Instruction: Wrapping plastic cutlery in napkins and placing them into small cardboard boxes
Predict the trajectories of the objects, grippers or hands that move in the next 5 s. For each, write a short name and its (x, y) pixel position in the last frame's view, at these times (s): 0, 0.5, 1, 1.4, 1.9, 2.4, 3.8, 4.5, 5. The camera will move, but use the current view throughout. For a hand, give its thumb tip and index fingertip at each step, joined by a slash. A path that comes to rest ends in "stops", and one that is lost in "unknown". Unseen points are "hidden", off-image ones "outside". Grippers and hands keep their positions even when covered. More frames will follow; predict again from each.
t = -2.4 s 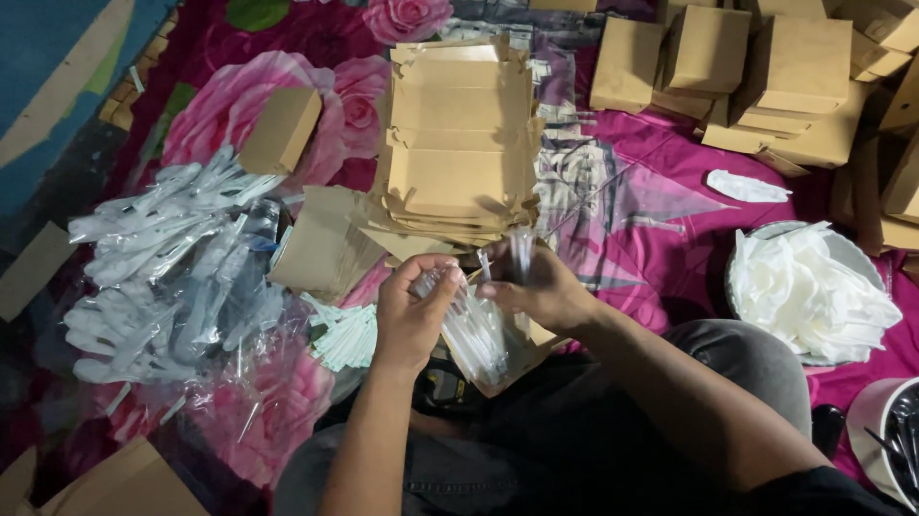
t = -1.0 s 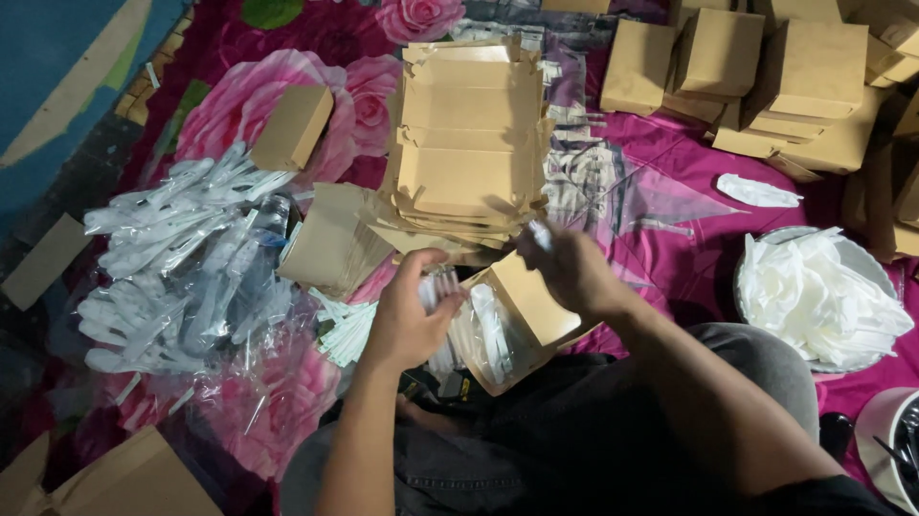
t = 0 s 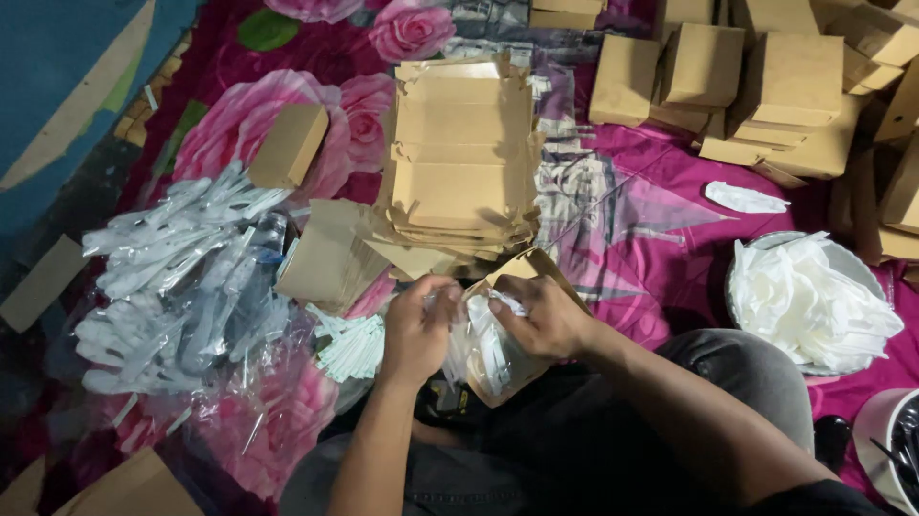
strip of plastic-wrapped straws: (457, 338) (409, 308) (473, 345) (469, 339) (471, 338) (485, 352) (475, 364) (474, 343) (481, 360)
bunch of loose wrapped straws: (508, 302) (564, 227) (502, 287) (501, 288) (512, 272) (504, 301) (497, 316) (526, 289) (500, 309)
left hand: (456, 291)/(466, 294) (401, 269)/(398, 267) (489, 314)/(468, 290) (480, 307)/(475, 301) (487, 302)/(474, 296) (485, 299)/(486, 302) (480, 312)/(477, 308) (465, 319)/(468, 310) (490, 328)/(468, 311)
right hand: (489, 304)/(497, 305) (543, 233)/(533, 243) (484, 302)/(496, 310) (488, 301)/(494, 299) (483, 296)/(489, 282) (479, 313)/(488, 310) (478, 332)/(491, 325) (523, 291)/(511, 300) (480, 322)/(476, 309)

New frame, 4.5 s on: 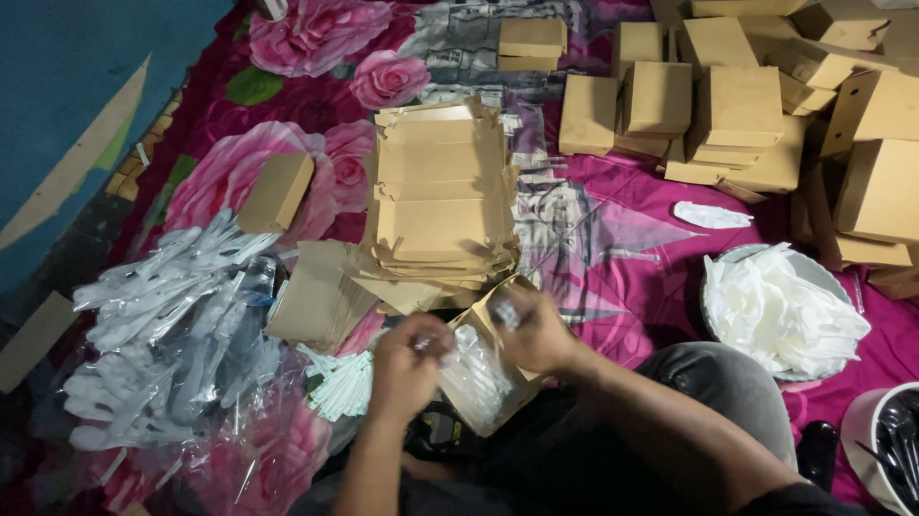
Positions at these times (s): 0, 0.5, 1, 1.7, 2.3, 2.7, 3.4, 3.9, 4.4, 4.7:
strip of plastic-wrapped straws: (459, 370) (467, 386) (461, 396) (447, 382) (394, 332) (389, 337) (462, 373) (470, 380) (432, 362) (459, 376)
bunch of loose wrapped straws: (507, 314) (482, 335) (485, 338) (522, 297) (566, 252) (583, 237) (499, 291) (485, 319) (540, 270) (494, 302)
left hand: (450, 347)/(452, 338) (474, 354)/(451, 338) (466, 349)/(459, 346) (423, 328)/(428, 329) (351, 308)/(340, 304) (354, 301)/(342, 293) (459, 331)/(451, 327) (452, 334)/(456, 313) (390, 310)/(397, 307) (436, 326)/(438, 317)
right hand: (504, 316)/(494, 325) (463, 349)/(459, 336) (465, 338)/(467, 336) (504, 295)/(507, 304) (543, 235)/(539, 244) (574, 212)/(567, 223) (473, 303)/(479, 314) (458, 338)/(459, 340) (523, 258)/(521, 270) (471, 336)/(482, 317)

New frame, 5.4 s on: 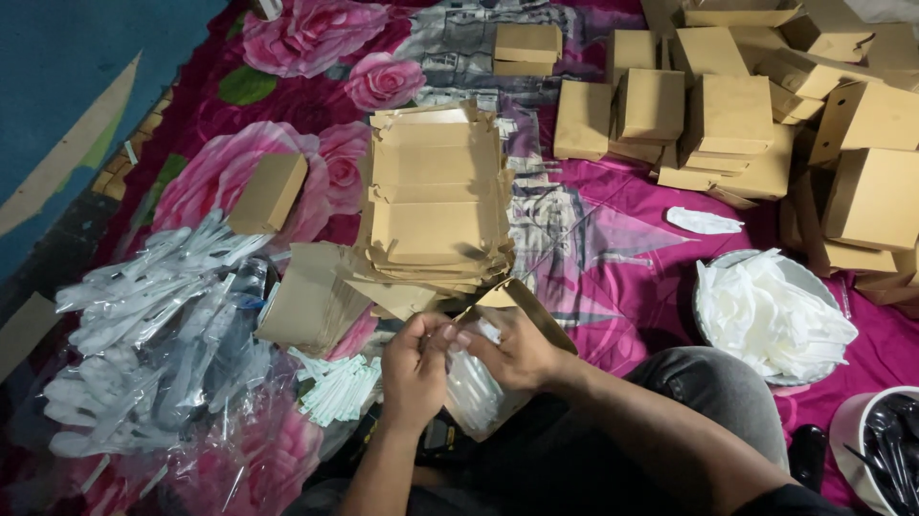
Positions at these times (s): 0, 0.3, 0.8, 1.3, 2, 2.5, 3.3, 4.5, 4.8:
strip of plastic-wrapped straws: (470, 386) (471, 385) (442, 392) (457, 401) (394, 399) (391, 418) (432, 423) (418, 422) (439, 427)
bunch of loose wrapped straws: (485, 331) (490, 337) (485, 343) (486, 349) (533, 311) (423, 340) (483, 334) (539, 300) (482, 324)
left hand: (451, 324)/(454, 334) (454, 329)/(456, 333) (437, 336)/(443, 347) (459, 347)/(464, 343) (374, 338)/(370, 329) (405, 348)/(403, 342) (449, 354)/(459, 349) (423, 347)/(423, 338) (473, 361)/(466, 346)
right hand: (461, 334)/(462, 336) (466, 335)/(477, 336) (462, 345)/(464, 340) (468, 360)/(466, 352) (499, 308)/(493, 298) (407, 368)/(422, 359) (455, 350)/(461, 347) (514, 300)/(507, 326) (466, 313)/(471, 315)

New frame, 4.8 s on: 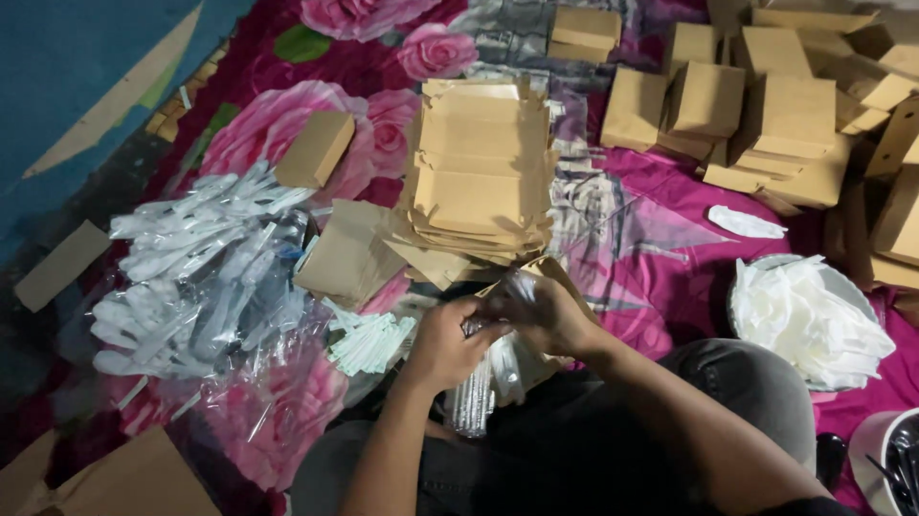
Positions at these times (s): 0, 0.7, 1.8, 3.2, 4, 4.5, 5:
strip of plastic-wrapped straws: (471, 381) (496, 362) (428, 310) (444, 320) (445, 325) (476, 324) (495, 328)
bunch of loose wrapped straws: (521, 290) (526, 304) (604, 251) (593, 257) (541, 303) (543, 282) (526, 304)
left hand: (511, 323)/(504, 309) (511, 331)/(465, 287) (415, 277)/(407, 265) (433, 284)/(428, 270) (438, 288)/(434, 282) (492, 311)/(469, 278) (510, 315)/(505, 302)
right hand: (508, 277)/(512, 280) (505, 321)/(515, 320) (587, 239)/(582, 240) (567, 243)/(561, 251) (532, 311)/(523, 312) (517, 317)/(516, 276) (521, 325)/(519, 309)

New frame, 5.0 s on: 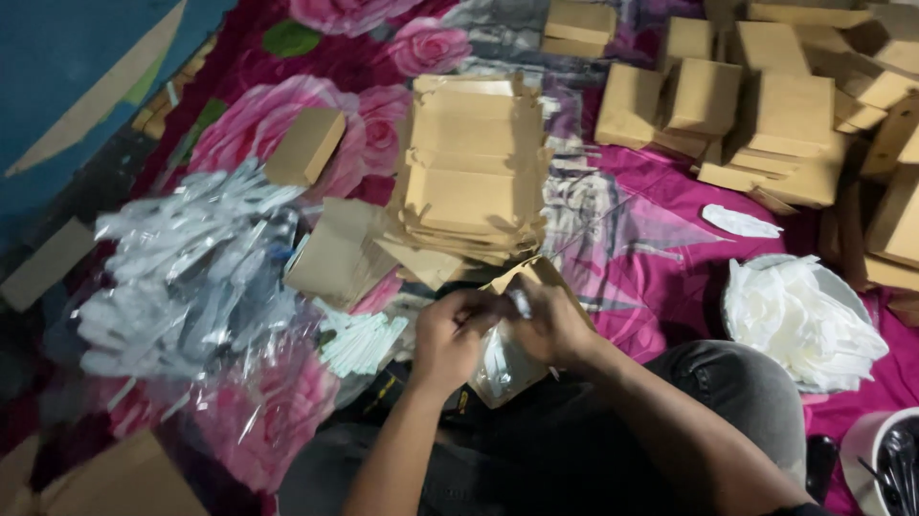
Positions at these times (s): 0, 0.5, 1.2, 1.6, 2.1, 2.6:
strip of plastic-wrapped straws: (488, 327) (487, 310) (477, 313) (483, 324) (510, 326) (506, 298)
bunch of loose wrapped straws: (520, 302) (533, 299) (552, 293) (566, 282) (541, 290) (537, 279)
left hand: (503, 314)/(498, 301) (491, 298)/(497, 296) (462, 274)/(460, 266) (496, 300)/(502, 300) (498, 296)/(507, 301) (502, 277)/(507, 270)
right hand: (515, 323)/(513, 307) (509, 302)/(512, 302) (535, 291)/(532, 293) (540, 274)/(541, 287) (515, 272)/(518, 296) (512, 276)/(517, 294)

